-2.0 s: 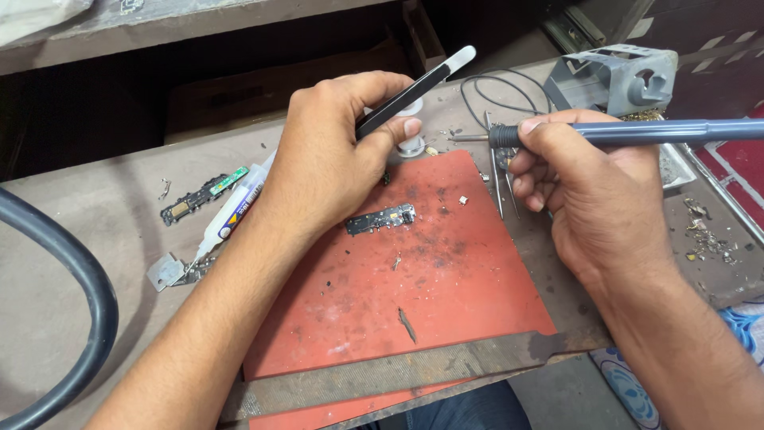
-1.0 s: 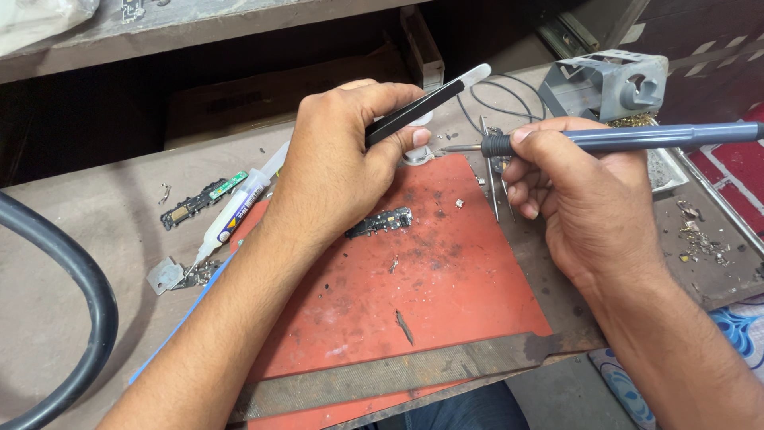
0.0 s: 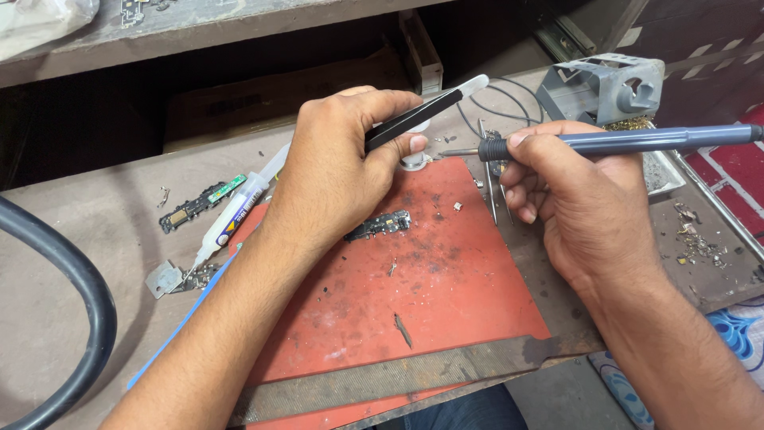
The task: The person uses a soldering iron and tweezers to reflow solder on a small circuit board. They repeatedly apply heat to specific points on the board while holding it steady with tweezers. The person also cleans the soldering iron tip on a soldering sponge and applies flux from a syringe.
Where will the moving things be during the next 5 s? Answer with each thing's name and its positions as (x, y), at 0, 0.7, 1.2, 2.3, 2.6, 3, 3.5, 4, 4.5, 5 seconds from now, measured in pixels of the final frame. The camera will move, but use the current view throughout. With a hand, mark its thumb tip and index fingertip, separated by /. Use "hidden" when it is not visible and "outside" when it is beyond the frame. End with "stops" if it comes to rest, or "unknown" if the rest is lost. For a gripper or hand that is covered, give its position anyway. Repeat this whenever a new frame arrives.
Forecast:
blue-handled soldering iron: hidden (607, 144) (606, 144) (607, 144) (608, 144) (608, 144) (587, 164) (551, 224) (547, 227) (546, 228)
black tweezers with silver end: (398, 125) (394, 124) (394, 128) (392, 126) (376, 127) (368, 96) (336, 115) (307, 172) (318, 189) (319, 190)
small white wire spool: (413, 142) (411, 141) (411, 144) (407, 141) (392, 128) (390, 140) stops
left hand: (422, 140)/(421, 99) (420, 139)/(419, 101) (421, 141)/(419, 101) (414, 136)/(415, 102) (397, 132)/(390, 99) (401, 128)/(362, 47) (328, 139)/(347, 137) (337, 205)/(336, 174) (345, 218)/(335, 208) (346, 222)/(339, 214)

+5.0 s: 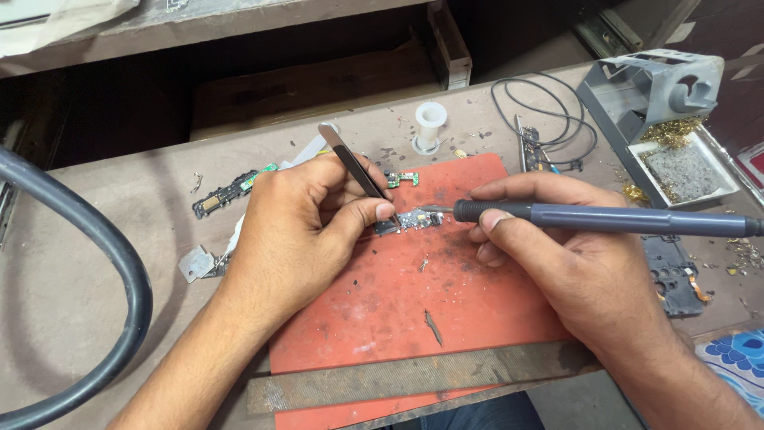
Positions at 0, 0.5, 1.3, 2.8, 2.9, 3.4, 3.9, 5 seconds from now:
blue-handled soldering iron: (591, 219) (584, 235) (572, 245) stops
right hand: (492, 218)/(479, 203) (484, 241)/(467, 219) (478, 256)/(459, 224) stops

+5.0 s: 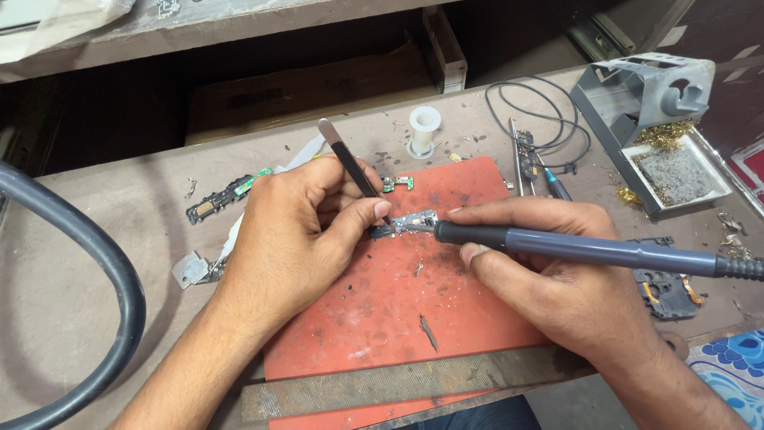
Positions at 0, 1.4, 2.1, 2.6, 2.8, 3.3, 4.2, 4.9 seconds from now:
blue-handled soldering iron: (567, 247) (565, 246) (586, 234) (535, 264) (504, 280) (520, 270) (535, 258) (543, 251)
black tweezers with silver end: (356, 172) (354, 170) (347, 164) (337, 155) (329, 153) (364, 187) (389, 223) (389, 230)
left hand: (380, 203)/(372, 204) (377, 200)/(371, 198) (376, 197)/(371, 184) (360, 189)/(370, 177) (355, 176)/(365, 166) (377, 205)/(393, 205) (420, 243)/(411, 234) (421, 244)/(394, 257)
right hand: (473, 253)/(455, 222) (473, 257)/(456, 226) (489, 237)/(472, 210) (446, 254)/(432, 215) (433, 264)/(418, 229) (442, 248)/(439, 212) (451, 235)/(449, 199) (458, 227)/(459, 191)

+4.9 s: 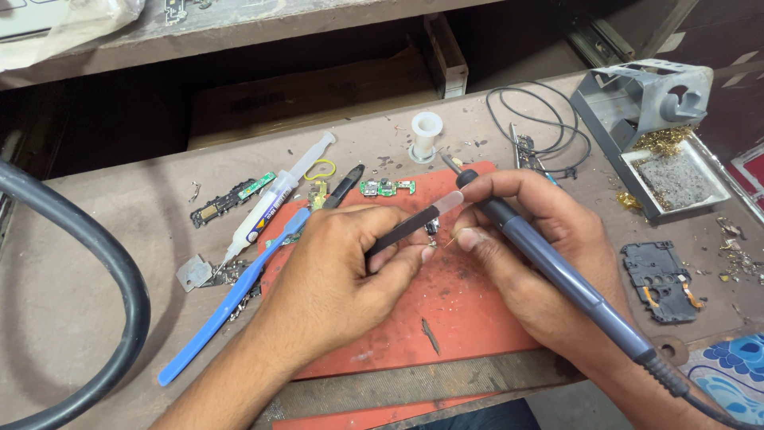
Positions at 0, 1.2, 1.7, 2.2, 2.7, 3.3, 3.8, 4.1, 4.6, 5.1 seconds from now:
blue-handled soldering iron: (547, 257) (536, 262) (529, 271) (526, 274) (551, 257) (556, 256) (579, 254) stops
black tweezers with silver end: (394, 235) (392, 237) (401, 242) (386, 234) (393, 253) (392, 184) (386, 214) (374, 226) (378, 209) (373, 197)
left hand: (425, 249)/(399, 262) (419, 250)/(410, 243) (421, 256)/(383, 265) (409, 248)/(396, 255) (395, 262)/(402, 248) (388, 200)/(413, 185) (399, 242)/(374, 243) (390, 264)/(387, 247) (403, 245)/(389, 231) (401, 226)/(369, 228)
right hand: (462, 233)/(464, 197) (457, 246)/(459, 210) (447, 258)/(451, 217) (455, 254)/(446, 214) (468, 233)/(472, 198) (477, 222)/(476, 194) (511, 203)/(503, 165) (507, 204)/(502, 162) (504, 205)/(498, 160) (503, 211)/(495, 183)

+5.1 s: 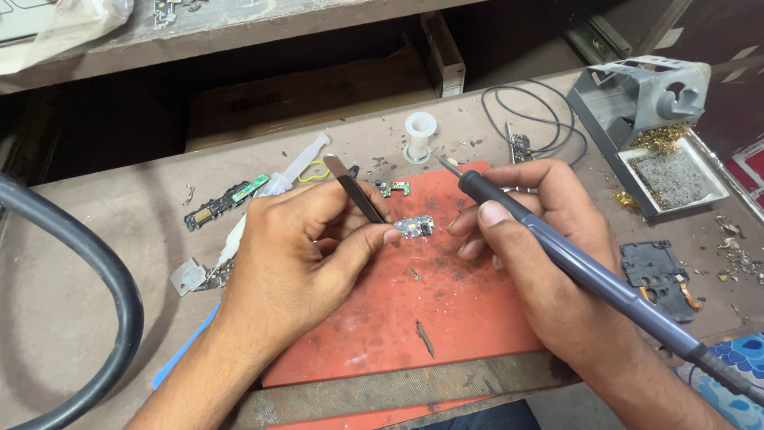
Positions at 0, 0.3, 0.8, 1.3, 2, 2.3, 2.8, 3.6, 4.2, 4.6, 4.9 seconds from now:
blue-handled soldering iron: (569, 257) (568, 275) (571, 250) (566, 256) (559, 255) (557, 263) (571, 259) stops
black tweezers with silver end: (363, 199) (373, 198) (379, 200) (387, 196) (399, 194) (398, 194) (397, 194) (394, 192) (381, 184) (359, 191) (382, 203)
left hand: (391, 229)/(359, 231) (391, 223)/(372, 210) (395, 228)/(376, 214) (400, 224)/(375, 214) (401, 226)/(380, 217) (401, 227)/(380, 215) (400, 226)/(381, 213) (401, 223)/(376, 212) (397, 215)/(375, 203) (391, 231)/(385, 207) (409, 241)/(397, 227)
right hand: (493, 212)/(485, 184) (463, 246)/(462, 222) (460, 252)/(460, 238) (457, 254)/(458, 236) (454, 256)/(454, 237) (453, 254)/(454, 238) (459, 249)/(459, 239) (458, 255)/(462, 241) (458, 251)/(463, 239) stops

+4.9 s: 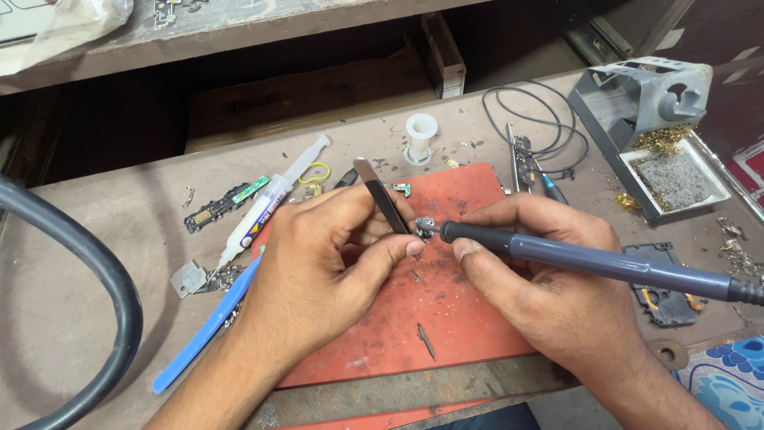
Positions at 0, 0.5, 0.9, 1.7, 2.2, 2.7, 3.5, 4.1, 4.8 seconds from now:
black tweezers with silver end: (386, 204) (399, 215) (365, 209) (391, 233) (395, 217) (386, 214) (375, 209) (375, 205) (364, 192)
left hand: (412, 243)/(401, 228) (416, 250)/(399, 238) (394, 237)/(372, 234) (400, 257)/(397, 239) (404, 251)/(400, 234) (402, 249)/(396, 232) (399, 242)/(385, 229) (399, 241)/(384, 233) (385, 226)/(357, 233)
right hand: (464, 250)/(466, 240) (464, 251)/(464, 238) (464, 251)/(467, 240) (459, 244)/(458, 231) (463, 249)/(465, 236) (463, 248)/(465, 238) (461, 249)/(464, 238) (464, 251)/(463, 239) (454, 264)/(457, 243)

